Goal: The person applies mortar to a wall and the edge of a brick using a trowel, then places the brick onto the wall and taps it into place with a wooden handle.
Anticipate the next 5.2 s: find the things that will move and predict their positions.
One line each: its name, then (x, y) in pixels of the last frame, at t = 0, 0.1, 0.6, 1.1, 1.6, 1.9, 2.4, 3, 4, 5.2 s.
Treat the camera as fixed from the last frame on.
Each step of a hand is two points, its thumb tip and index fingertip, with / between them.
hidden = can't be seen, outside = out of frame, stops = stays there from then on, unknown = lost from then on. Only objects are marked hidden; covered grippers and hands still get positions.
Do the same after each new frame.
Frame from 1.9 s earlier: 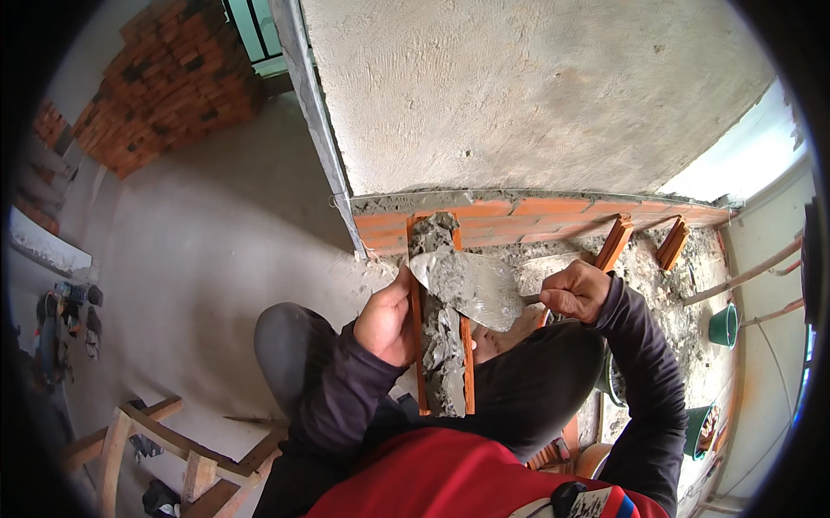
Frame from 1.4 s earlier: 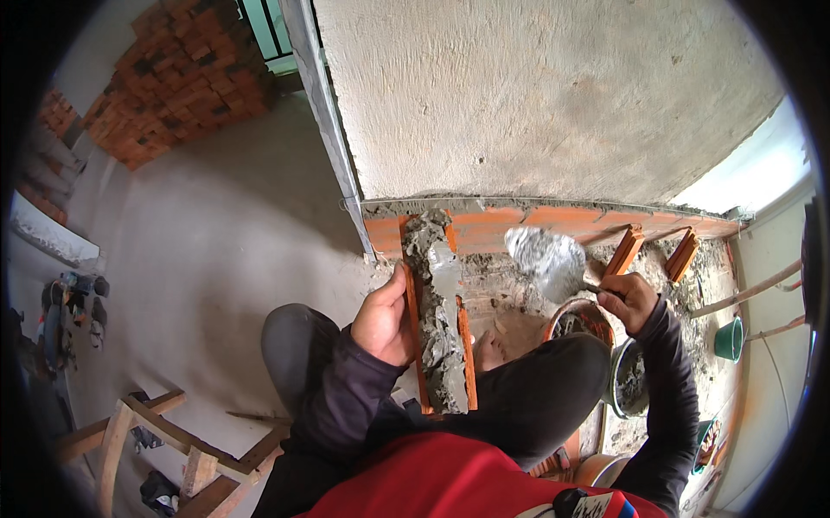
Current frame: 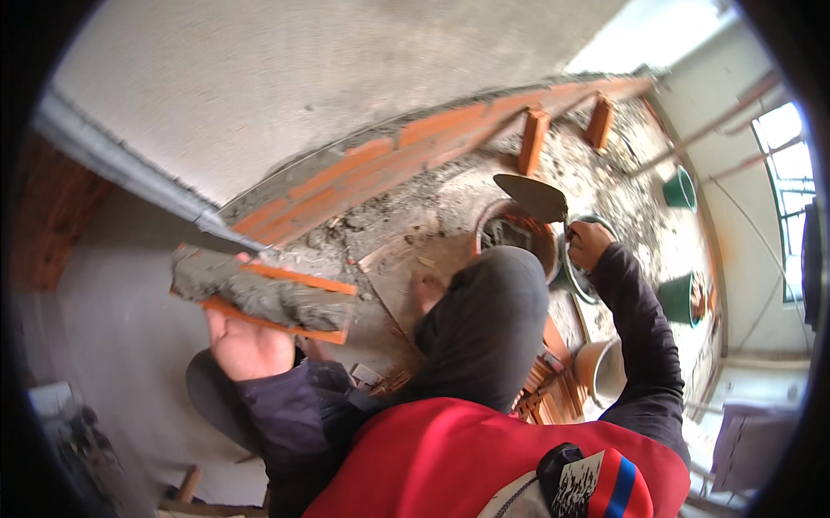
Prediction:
long orange brick tile: (263, 294) (257, 288) (255, 282) (312, 249) (306, 211) (306, 201) (301, 198) (294, 192) (293, 186) (287, 179)
trowel with wooden handle: (547, 207) (563, 232) (544, 263) (561, 267) hidden hidden hidden hidden hidden hidden
left hand: (206, 293)/(222, 253) (206, 288)/(220, 251) (222, 284)/(231, 254) (270, 260)/(279, 224) (271, 236)/(285, 214) (273, 227)/(288, 205) (266, 215)/(287, 201) (256, 210)/(269, 198) (257, 202)/(265, 199) (246, 190)/(260, 208)
right hand: (570, 245)/(572, 238) (582, 260)/(581, 254) (563, 265)/(564, 262) (542, 193)/(541, 188) (388, 126)/(389, 132) (382, 119)/(380, 120) (381, 111)/(380, 120) (366, 122)/(373, 117) (379, 107)/(379, 110) (379, 114)/(380, 116)

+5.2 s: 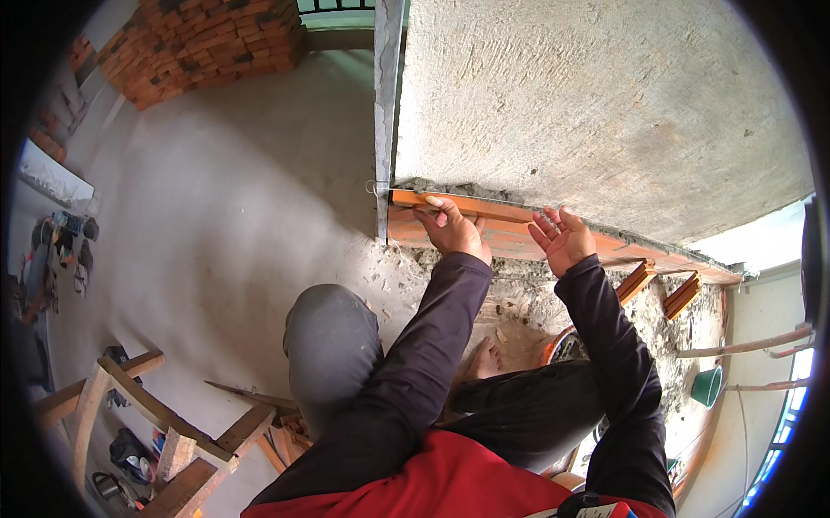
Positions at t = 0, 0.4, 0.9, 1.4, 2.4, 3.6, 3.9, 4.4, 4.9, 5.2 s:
left hand: (431, 192)/(416, 207) (435, 188)/(411, 209) (453, 196)/(413, 211) (452, 194)/(418, 215) (451, 189)/(426, 208) (444, 206)/(426, 215) (446, 207)/(425, 216) (455, 204)/(425, 211) (453, 203)/(429, 212) (446, 201)/(429, 212)
right hand: (563, 209)/(560, 208) (553, 211)/(555, 209) (539, 208)/(548, 210) (533, 208)/(545, 212) (533, 208)/(537, 212) (418, 241)/(438, 196) (416, 240)/(426, 192) (470, 209)/(464, 185) (484, 218)/(466, 192) (580, 276)/(569, 264)

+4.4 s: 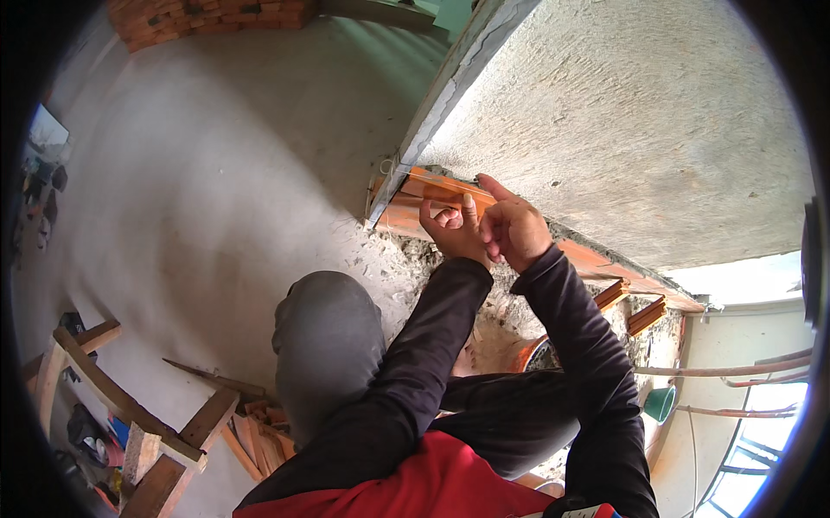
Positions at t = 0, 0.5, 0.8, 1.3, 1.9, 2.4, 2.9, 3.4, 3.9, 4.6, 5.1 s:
long orange brick tile: (464, 194) (459, 194) (466, 200) (451, 187) (449, 185) (434, 173) (448, 189) (451, 193) (451, 192) (458, 191) (459, 191)
trowel with wooden handle: hidden hidden hidden (564, 399) (564, 396) (497, 398) (538, 425) (486, 326) (448, 325) stops
left hand: (466, 200)/(430, 201) (464, 198)/(434, 203) (458, 195)/(435, 203) (451, 176)/(420, 189) (454, 170)/(421, 181) (434, 155)/(416, 174) (448, 181)/(419, 194) (450, 186)/(428, 197) (444, 184)/(427, 184) (456, 185)/(434, 183) (455, 184)/(433, 191)
right hand: (491, 210)/(481, 183) (499, 220)/(483, 190) (582, 291)/(571, 278) (569, 410)/(571, 405) (564, 419)/(569, 415) (475, 424)/(481, 423) (510, 453)/(515, 448) (504, 312)/(500, 308) (457, 300)/(453, 298) (457, 295)/(452, 295) (461, 292)/(457, 295)

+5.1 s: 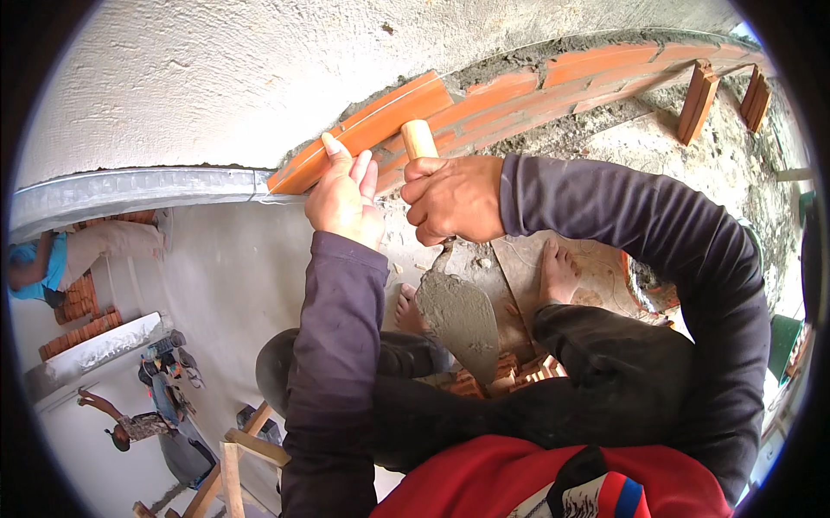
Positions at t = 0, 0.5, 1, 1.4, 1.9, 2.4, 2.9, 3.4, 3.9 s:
trowel with wooden handle: (447, 287) (456, 282) (475, 294) (473, 271) (480, 282) (477, 260) (660, 108) (621, 107) (617, 100)
left hand: (332, 141)/(346, 152) (333, 133)/(353, 154) (343, 152)/(356, 152) (351, 153)/(353, 158) (353, 147)/(356, 163) (340, 147)/(349, 151) (326, 143)/(356, 141) stops
right hand: (446, 238)/(446, 243) (454, 237)/(453, 239) (473, 247)/(463, 245) (463, 229)/(461, 230) (467, 233)/(466, 231) (471, 214)/(456, 221) (622, 94)/(612, 85) (582, 75)/(564, 72) (579, 70)/(560, 67)

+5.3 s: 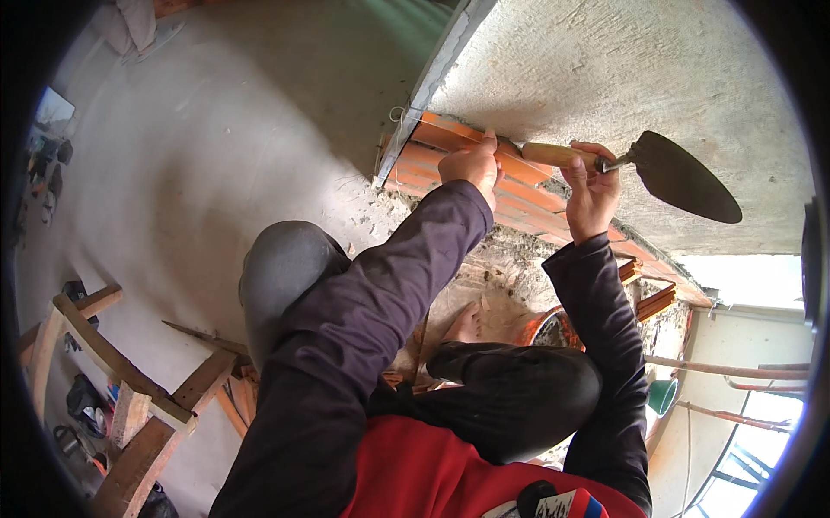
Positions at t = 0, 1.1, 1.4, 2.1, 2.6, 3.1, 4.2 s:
trowel with wooden handle: (645, 161) (611, 124) (606, 124) (645, 152) (596, 248) (466, 296) (455, 283)
left hand: (492, 135)/(487, 148) (441, 145)/(479, 150) (443, 148)/(481, 149) (443, 144)/(474, 153) (438, 137)/(461, 149) (435, 133)/(456, 146) (402, 130)/(431, 140)
right hand: (575, 155)/(583, 146) (520, 128)/(530, 112) (517, 131)/(526, 115) (566, 146)/(575, 130) (540, 236)/(550, 216) (485, 263)/(471, 254) (472, 248)/(458, 236)

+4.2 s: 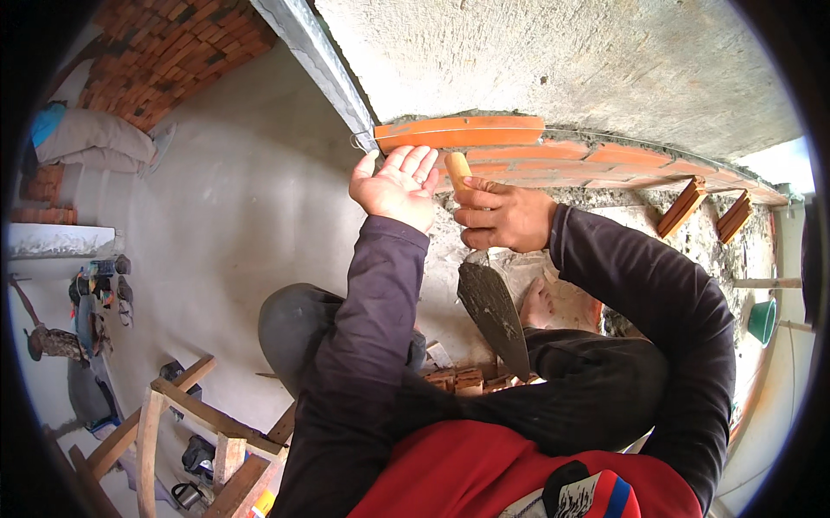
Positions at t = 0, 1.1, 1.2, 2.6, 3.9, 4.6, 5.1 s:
trowel with wooden handle: (482, 278) (453, 263) (455, 262) (493, 267) (501, 282) (505, 267) (507, 268)
left hand: (369, 152)/(411, 143) (340, 153)/(371, 150) (339, 153)/(370, 150) (385, 132)/(412, 146) (405, 135)/(437, 141) (391, 152)/(445, 135) (392, 154)/(446, 135)
right hand: (491, 236)/(470, 230) (470, 232)/(466, 227) (470, 231)/(466, 227) (502, 234)/(484, 222) (508, 234)/(483, 227) (504, 224)/(478, 219) (498, 224)/(479, 215)

